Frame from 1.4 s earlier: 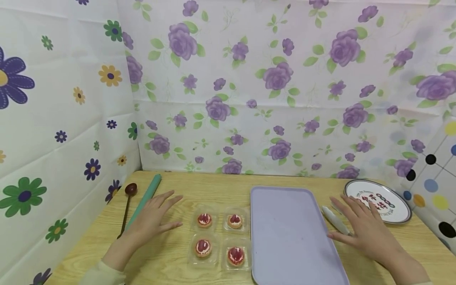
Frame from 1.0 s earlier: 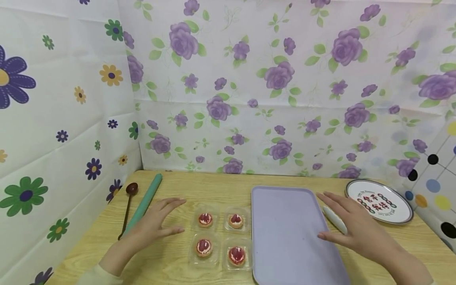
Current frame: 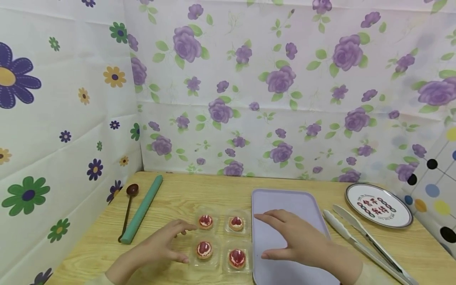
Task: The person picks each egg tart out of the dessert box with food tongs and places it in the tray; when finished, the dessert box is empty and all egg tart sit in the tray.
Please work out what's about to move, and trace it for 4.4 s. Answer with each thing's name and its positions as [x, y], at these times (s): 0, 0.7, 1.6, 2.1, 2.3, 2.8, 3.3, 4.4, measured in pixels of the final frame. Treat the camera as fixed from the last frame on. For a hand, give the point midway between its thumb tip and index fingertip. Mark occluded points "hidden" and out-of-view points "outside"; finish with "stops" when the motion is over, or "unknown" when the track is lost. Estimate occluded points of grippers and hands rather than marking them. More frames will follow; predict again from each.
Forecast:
clear plastic box lid: [204, 250] [204, 250] [203, 250] [202, 250] [201, 251] [202, 251] [203, 248] [222, 242]
left hand: [193, 241] [191, 244] [195, 250] [195, 249] [194, 250] [194, 251] [195, 250] [203, 241]
right hand: [253, 231] [215, 242] [195, 246] [195, 249] [195, 250] [191, 249] [194, 243] [219, 238]

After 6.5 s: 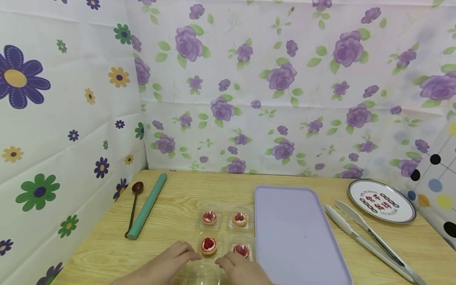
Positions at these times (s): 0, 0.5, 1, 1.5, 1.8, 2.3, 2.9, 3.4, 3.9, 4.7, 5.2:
left hand: [198, 268] [195, 272] [194, 269] [199, 256] [206, 246] [218, 244] [226, 244] [228, 246] stops
right hand: [212, 273] [208, 276] [207, 276] [214, 265] [223, 250] [235, 242] [235, 246] [235, 246] [232, 245] stops

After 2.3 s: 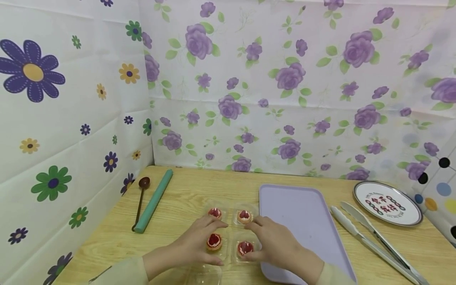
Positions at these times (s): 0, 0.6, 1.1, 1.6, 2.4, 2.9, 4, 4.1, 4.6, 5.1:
clear plastic box lid: [245, 249] [245, 249] [246, 250] [246, 250] [247, 250] [247, 247] [265, 233] [268, 231] [272, 234] [266, 249]
left hand: [224, 240] [231, 241] [233, 243] [233, 245] [234, 245] [235, 243] [235, 241] [235, 240] [233, 232] [240, 246]
right hand: [241, 239] [240, 243] [240, 243] [237, 242] [235, 240] [236, 239] [256, 228] [259, 226] [264, 228] [258, 240]

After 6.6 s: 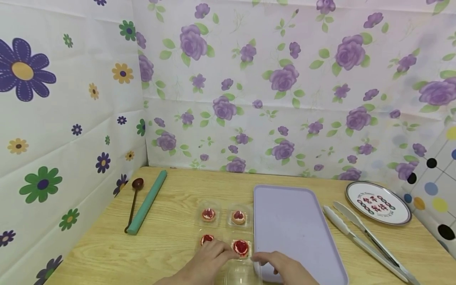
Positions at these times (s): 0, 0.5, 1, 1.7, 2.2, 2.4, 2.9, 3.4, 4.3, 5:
left hand: [236, 270] [234, 271] [235, 273] [232, 268] [221, 251] [218, 239] [207, 215] [199, 207] [197, 210] [199, 212]
right hand: [251, 267] [249, 273] [249, 275] [250, 270] [250, 257] [251, 250] [244, 229] [231, 212] [207, 202] [201, 209]

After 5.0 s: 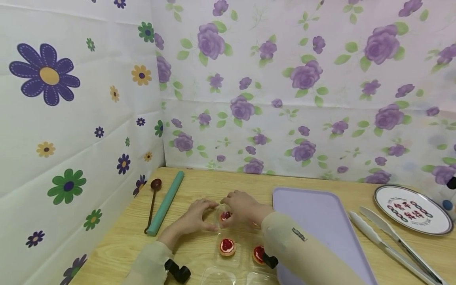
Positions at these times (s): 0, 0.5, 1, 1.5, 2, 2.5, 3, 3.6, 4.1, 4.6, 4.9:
clear plastic box lid: [226, 215] [226, 216] [227, 213] [231, 200] [237, 189] [236, 184] [233, 188] [232, 194] stops
right hand: [218, 212] [218, 211] [218, 208] [226, 200] [234, 187] [236, 184] [234, 187] [235, 194] stops

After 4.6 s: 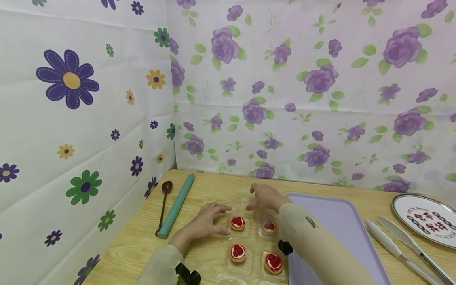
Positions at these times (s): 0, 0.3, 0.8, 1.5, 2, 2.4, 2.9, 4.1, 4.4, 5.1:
clear plastic box lid: [269, 226] [269, 226] [269, 226] [269, 226] [269, 226] [269, 226] [269, 226] [269, 226] [268, 225] [272, 215]
left hand: [229, 217] [229, 217] [229, 217] [229, 217] [229, 211] [237, 209] [249, 212] [258, 222] stops
right hand: [245, 199] [245, 200] [245, 201] [246, 200] [247, 197] [254, 197] [263, 204] [261, 223] [262, 221] [267, 210]

